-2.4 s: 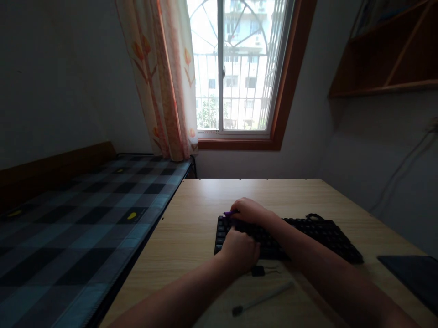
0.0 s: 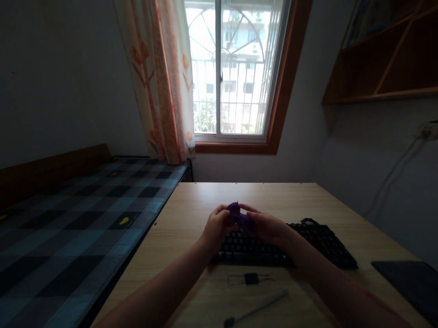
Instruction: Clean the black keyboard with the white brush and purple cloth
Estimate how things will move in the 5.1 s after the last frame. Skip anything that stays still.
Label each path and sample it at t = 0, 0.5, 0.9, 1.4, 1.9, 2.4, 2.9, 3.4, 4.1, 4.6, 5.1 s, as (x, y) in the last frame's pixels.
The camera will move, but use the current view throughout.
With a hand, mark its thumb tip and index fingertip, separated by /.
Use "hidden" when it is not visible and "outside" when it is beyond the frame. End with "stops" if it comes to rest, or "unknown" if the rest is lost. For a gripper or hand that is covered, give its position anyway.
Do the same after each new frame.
purple cloth: (239, 217) (241, 224) (243, 222) (259, 210) (251, 218) (249, 220) (243, 224) (244, 223) (249, 220) (246, 226) (265, 213)
left hand: (233, 212)/(231, 212) (234, 210)/(237, 213) (241, 215)/(238, 211) (238, 220)/(239, 218) (243, 238)/(242, 222) stops
right hand: (246, 213)/(238, 205) (243, 222)/(238, 218) (246, 218)/(240, 213) (255, 202)/(253, 199) (250, 220)/(251, 226) (250, 222)/(248, 227) (247, 226)/(244, 228) (247, 222)/(245, 226) (253, 220)/(257, 228) (252, 228)/(252, 234) (266, 214)/(270, 222)

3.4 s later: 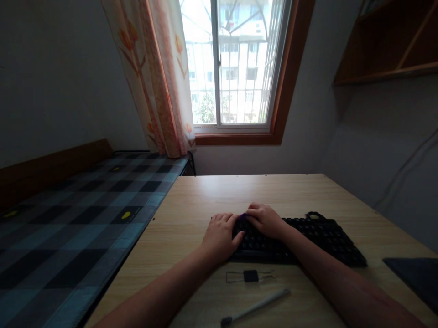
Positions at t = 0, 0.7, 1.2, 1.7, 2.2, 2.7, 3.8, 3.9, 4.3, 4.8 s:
purple cloth: (243, 218) (248, 215) (245, 221) (265, 207) (254, 220) (251, 219) (248, 219) (247, 219) (244, 218) (241, 219)
right hand: (247, 217)/(245, 220) (253, 214)/(257, 223) (251, 224)/(252, 229) (266, 208)/(271, 217) (253, 214)/(259, 225) (250, 220)/(251, 220) (249, 222)/(248, 220) (248, 222)/(248, 220) (246, 220)/(246, 221) (246, 221)/(242, 220)

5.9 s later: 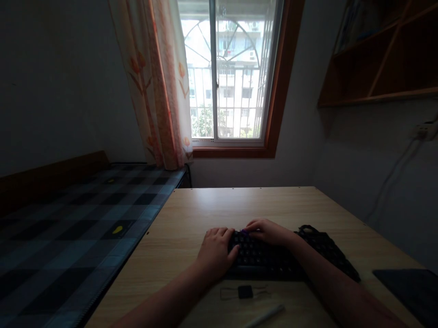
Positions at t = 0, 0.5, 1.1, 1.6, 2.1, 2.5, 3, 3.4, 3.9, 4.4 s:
purple cloth: (245, 232) (247, 233) (246, 232) (251, 232) (260, 231) (250, 232) (251, 233) (249, 232) stops
right hand: (247, 236)/(241, 235) (251, 235)/(251, 235) (251, 235)/(239, 225) (254, 235)/(251, 234) (267, 234)/(263, 236) (256, 235)/(252, 234) (255, 237)/(253, 240) (255, 234)/(252, 237) (256, 234)/(253, 235) (257, 235)/(246, 227)

